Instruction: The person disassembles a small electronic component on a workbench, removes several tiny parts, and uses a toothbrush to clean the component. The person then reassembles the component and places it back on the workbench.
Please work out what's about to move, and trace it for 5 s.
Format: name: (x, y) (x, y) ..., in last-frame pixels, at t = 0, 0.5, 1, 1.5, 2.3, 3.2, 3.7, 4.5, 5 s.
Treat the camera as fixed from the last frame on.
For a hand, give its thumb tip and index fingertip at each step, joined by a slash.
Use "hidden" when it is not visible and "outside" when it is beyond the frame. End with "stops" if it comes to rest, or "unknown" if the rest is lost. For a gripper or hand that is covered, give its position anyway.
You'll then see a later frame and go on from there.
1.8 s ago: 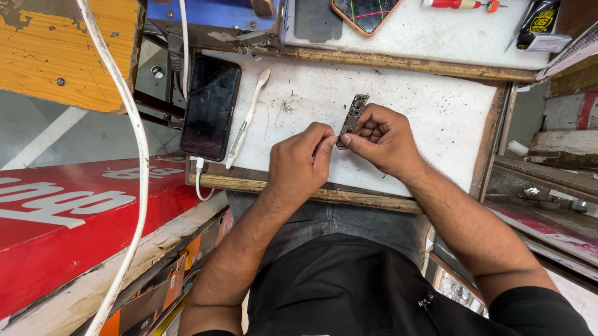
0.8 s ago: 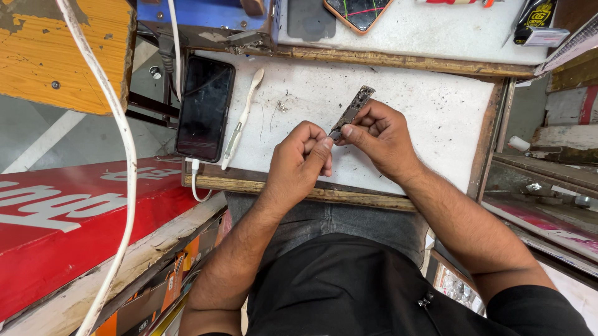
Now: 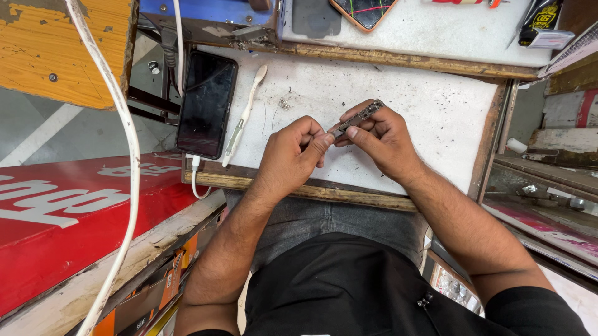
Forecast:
small narrow circuit board: (355, 119) (360, 124) (365, 126) (362, 129) (356, 131) (348, 124) (348, 126) (348, 118) (355, 108)
left hand: (331, 137)/(323, 146) (332, 133)/(323, 143) (335, 136)/(323, 140) (331, 136)/(321, 141) (330, 147)/(318, 152) (320, 139)/(315, 138) (330, 135)/(328, 131) (277, 106)/(278, 95) (324, 152)/(320, 140)
right hand: (352, 130)/(345, 119) (350, 134)/(352, 126) (346, 137)/(354, 128) (340, 141)/(349, 135) (340, 148)/(344, 141) (344, 117)/(330, 107) (339, 124)/(327, 111) (345, 114)/(342, 113) (364, 103)/(352, 100)

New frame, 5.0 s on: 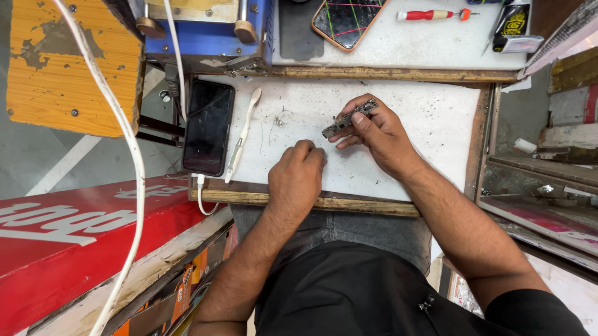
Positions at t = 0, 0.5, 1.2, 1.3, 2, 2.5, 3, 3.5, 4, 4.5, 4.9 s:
small narrow circuit board: (349, 119) (345, 125) (341, 137) (342, 138) (343, 136) (342, 138) (343, 138) (342, 142) stops
left hand: (324, 164)/(319, 152) (308, 158)/(306, 148) (320, 155)/(322, 151) (320, 156)/(323, 153) (323, 150)/(324, 148) (320, 152)/(321, 151) (322, 158)/(321, 145) (323, 159)/(320, 157) stops
right hand: (357, 115)/(346, 113) (352, 122)/(344, 117) (345, 135)/(337, 132) (344, 135)/(338, 133) (346, 133)/(339, 131) (347, 133)/(340, 131) (346, 135)/(339, 133) (343, 142)/(337, 138) (345, 140)/(339, 136) (344, 142)/(339, 138) (343, 144)/(338, 141)

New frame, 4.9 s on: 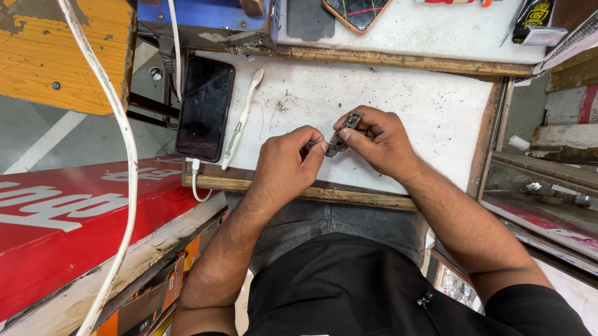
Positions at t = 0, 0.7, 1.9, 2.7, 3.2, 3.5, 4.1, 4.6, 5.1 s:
small narrow circuit board: (344, 134) (346, 133) (349, 134) (348, 134) (348, 134) (351, 138) (360, 152) (351, 149) (348, 150)
small thin metal blade: hidden hidden hidden hidden hidden (319, 152) (318, 177) (325, 167) (332, 158)
left hand: (324, 145)/(321, 145) (329, 144)/(326, 141) (326, 149)/(326, 151) (324, 139)/(324, 141) (332, 144)/(329, 142) (318, 155)/(316, 149) (335, 172)/(335, 164) (332, 168)/(332, 158) (329, 163)/(329, 156)
right hand: (345, 134)/(340, 131) (348, 131)/(343, 128) (351, 134)/(344, 130) (349, 134)/(347, 131) (348, 135)/(345, 130) (360, 135)/(351, 131) (361, 155)/(359, 156) (356, 152)/(348, 148) (353, 151)/(344, 146)

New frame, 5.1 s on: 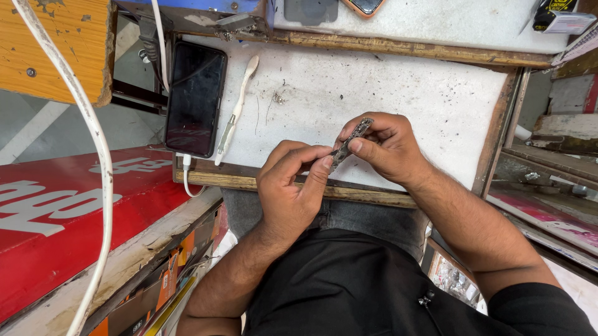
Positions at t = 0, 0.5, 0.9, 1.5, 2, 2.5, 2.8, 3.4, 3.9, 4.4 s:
small narrow circuit board: (349, 144) (345, 144) (342, 140) (335, 119) (333, 120) (333, 118) (334, 117) (334, 120) (336, 120) (337, 115)
left hand: (329, 159)/(329, 150) (328, 154)/(330, 145) (328, 151)/(331, 143) (323, 127)/(324, 120) (320, 126)/(320, 123) (323, 128)/(323, 122) (322, 128)/(323, 121) (320, 128)/(322, 123) (326, 130)/(325, 128) (322, 128)/(325, 118)
right hand: (354, 145)/(345, 138) (347, 143)/(341, 135) (344, 139)/(338, 131) (336, 128)/(328, 112) (332, 127)/(328, 115) (333, 127)/(329, 111) (335, 125)/(330, 105) (334, 126)/(330, 112) (336, 127)/(331, 109) (340, 121)/(332, 101)

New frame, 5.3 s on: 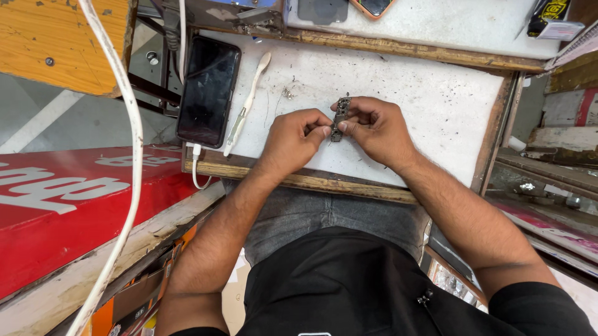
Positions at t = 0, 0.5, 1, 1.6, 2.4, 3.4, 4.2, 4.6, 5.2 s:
small narrow circuit board: (340, 119) (342, 115) (340, 114) (339, 116) (340, 119) (341, 115) (345, 106) (351, 101) (352, 97)
left hand: (329, 129)/(331, 126) (327, 127)/(330, 119) (328, 126)/(329, 119) (326, 126)/(328, 118) (328, 129)/(328, 124) (328, 127)/(329, 121) (319, 127)/(324, 113) (340, 178)/(341, 174) (335, 182)/(340, 180)
right hand: (341, 125)/(336, 109) (345, 120)/(338, 102) (343, 120)/(337, 102) (342, 121)/(336, 105) (343, 123)/(338, 109) (343, 121)/(338, 104) (347, 112)/(344, 98) (352, 107)/(350, 93) (352, 103)/(351, 89)

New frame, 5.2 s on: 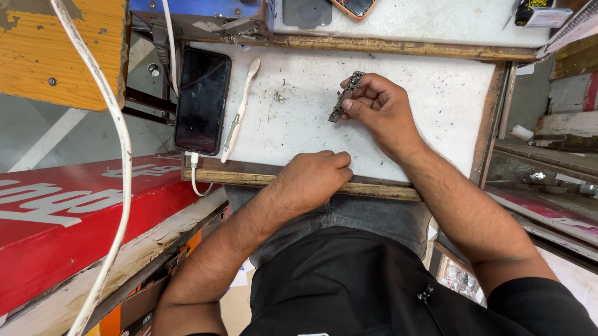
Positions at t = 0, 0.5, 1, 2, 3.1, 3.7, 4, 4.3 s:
small narrow circuit board: (346, 96) (349, 90) (344, 103) (335, 121) (337, 122) stops
left hand: (335, 182)/(340, 179) (332, 171)/(338, 168) (279, 103)/(276, 96) (324, 122)/(325, 115) (325, 127)/(327, 119) (324, 123)/(326, 113) (326, 120)/(329, 112) (328, 120)/(331, 115)
right hand: (347, 103)/(345, 88) (351, 95)/(345, 81) (345, 110)/(350, 71) (342, 120)/(343, 86) (344, 120)/(341, 94) stops

